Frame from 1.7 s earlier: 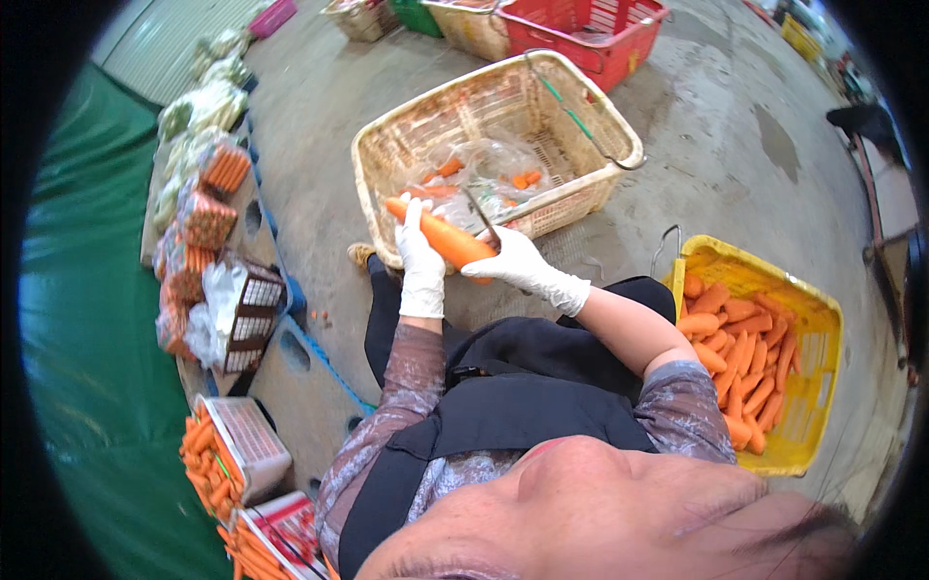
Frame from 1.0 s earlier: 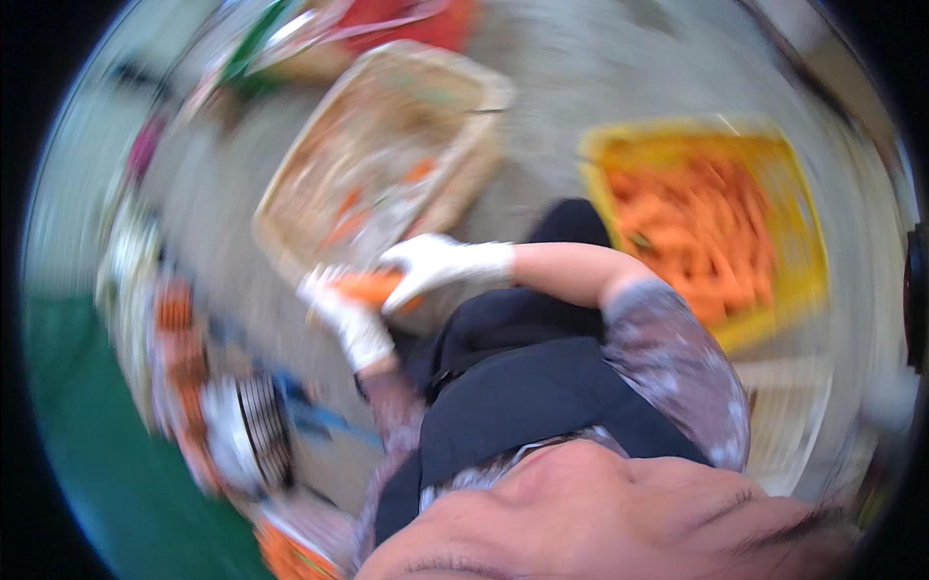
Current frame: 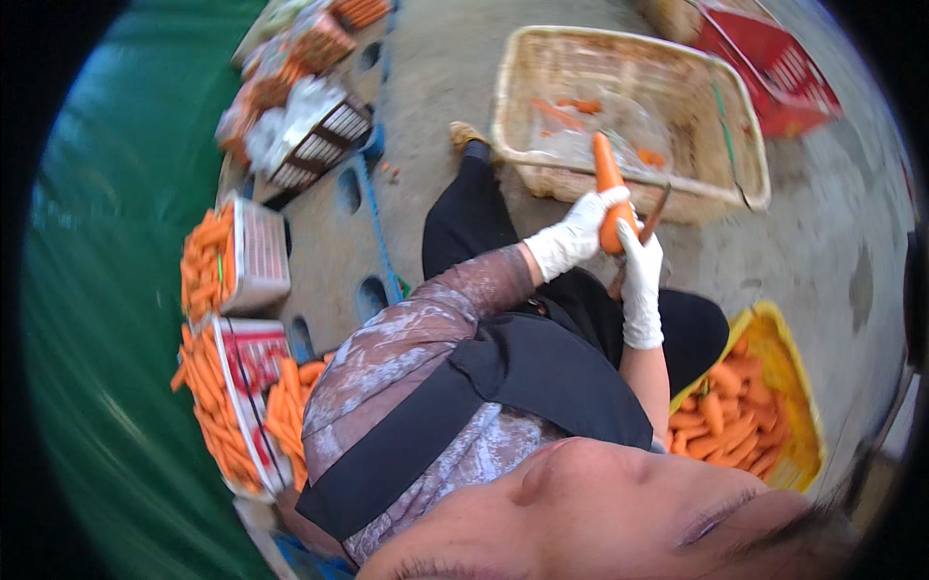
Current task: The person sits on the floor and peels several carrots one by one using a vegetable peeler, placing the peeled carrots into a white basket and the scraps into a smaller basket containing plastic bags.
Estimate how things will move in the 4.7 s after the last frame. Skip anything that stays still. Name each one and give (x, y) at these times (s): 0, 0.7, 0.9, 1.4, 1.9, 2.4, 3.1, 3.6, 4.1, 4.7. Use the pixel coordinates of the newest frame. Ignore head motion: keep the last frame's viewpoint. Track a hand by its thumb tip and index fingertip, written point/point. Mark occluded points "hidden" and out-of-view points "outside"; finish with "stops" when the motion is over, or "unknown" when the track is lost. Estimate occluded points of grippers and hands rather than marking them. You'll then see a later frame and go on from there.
tapered orange carrot: (611, 196) (557, 189) (550, 180) (469, 179) (529, 206) (532, 211) (590, 185) (579, 175) (489, 135) (487, 135)
knife with wooden handle: (655, 215) (603, 254) (590, 246) (549, 226) (621, 197) (689, 204) (707, 207) (813, 213) (773, 110) (774, 194)
red plastic basket: (766, 72) (766, 72) (766, 72) (766, 72) (766, 72) (766, 72) (766, 72) (766, 72) (751, 76) (765, 116)
stained white basket: (629, 123) (629, 123) (629, 123) (629, 123) (629, 123) (629, 123) (629, 123) (626, 118) (575, 119) (568, 119)
left hand: (622, 190)/(629, 201) (557, 169)/(568, 179) (549, 160)/(560, 171) (445, 172)/(480, 166) (515, 179)/(537, 192) (545, 199)/(546, 204) (596, 206)/(591, 188) (567, 170)/(576, 156) (491, 146)/(495, 131) (483, 142)/(488, 127)
right hand: (622, 224)/(624, 221) (596, 260)/(582, 246) (587, 276)/(563, 264) (538, 253)/(517, 255) (595, 232)/(591, 220) (660, 215)/(651, 206) (674, 219)/(670, 208) (791, 206)/(787, 199) (769, 118)/(775, 108) (785, 208)/(778, 203)

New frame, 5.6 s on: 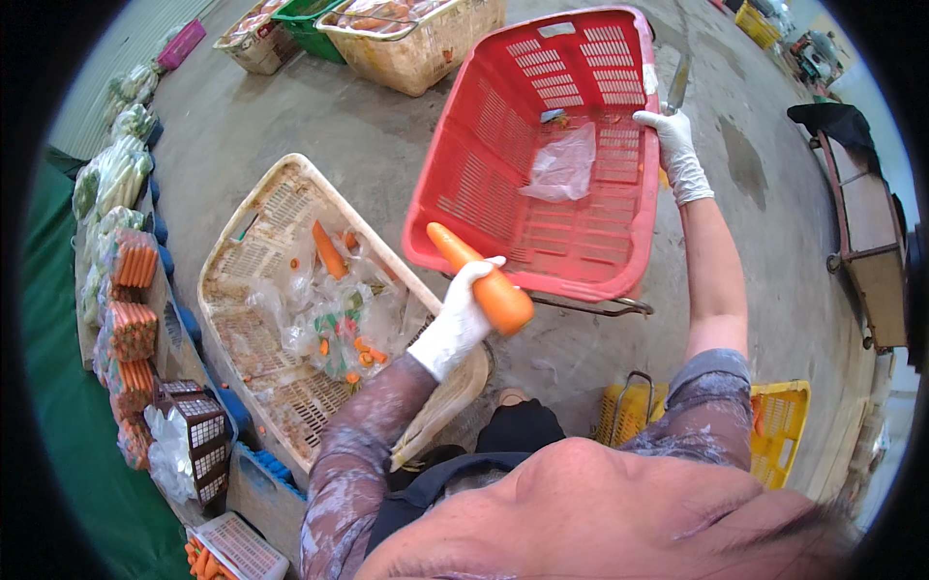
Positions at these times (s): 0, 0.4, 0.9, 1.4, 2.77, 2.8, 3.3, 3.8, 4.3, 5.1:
tapered orange carrot: (482, 280) (599, 346) (539, 291) (560, 291) (522, 271) (497, 264) (371, 276) (280, 281) (490, 260) (419, 307)
knife with wooden handle: (675, 93) (804, 108) hidden hidden hidden hidden (881, 295) (890, 347) (867, 457) (854, 488)
red plastic basket: (544, 157) (559, 319) (287, 571) (261, 535) (454, 438) (479, 434) (637, 337) (644, 350) (672, 367) (701, 351)
clear plastic bag: (560, 162) (560, 162) (560, 162) (560, 162) (537, 251) (513, 248) (434, 245) (319, 239) (339, 318) (339, 318)
left hand: (487, 271)/(503, 266) (597, 359)/(605, 361) (513, 364)/(529, 350) (512, 372)/(539, 348) (486, 323)/(497, 312) (465, 315)/(476, 304) (354, 314)/(359, 289) (292, 297)/(290, 286) (480, 342)/(494, 308) (435, 364)/(430, 342)
right hand: (635, 115)/(639, 105) (709, 183)/(725, 127) outside outside (507, 554)/(572, 562) (581, 545)/(663, 539) (789, 295)/(804, 273) (799, 332)/(822, 304) (801, 417)/(829, 388) (816, 440)/(847, 418)

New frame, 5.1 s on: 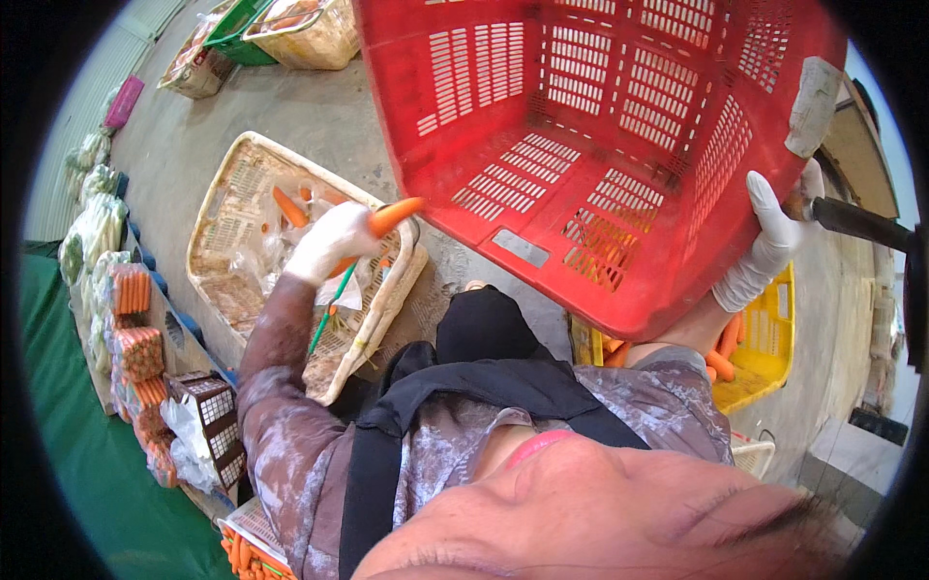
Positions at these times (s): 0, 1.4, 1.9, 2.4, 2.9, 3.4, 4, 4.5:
tapered orange carrot: (374, 228) (429, 117) (422, 102) stops
knife with wooden handle: (849, 219) hidden (569, 75) (700, 270) (737, 306) (597, 294) (327, 277) (326, 298)
red plastic basket: (595, 145) (493, 95) (476, 73) (468, 71) stops
thick orange carrot: hidden hidden hidden hidden (701, 318) (495, 261) (314, 316) (319, 300)
left hand: (376, 245)/(370, 230) (430, 96)/(429, 97) (424, 120)/(434, 118) (590, 268)/(597, 267) (575, 288)/(583, 293) (441, 205)/(472, 198) (312, 299)/(298, 279) (345, 299)/(321, 280)
right hand: (751, 165)/(780, 138) (576, 91)/(580, 106) (553, 97)/(567, 100) (680, 294)/(695, 294) (701, 313)/(725, 302) (545, 318)/(552, 276) (355, 273)/(352, 265) (351, 289)/(350, 279)

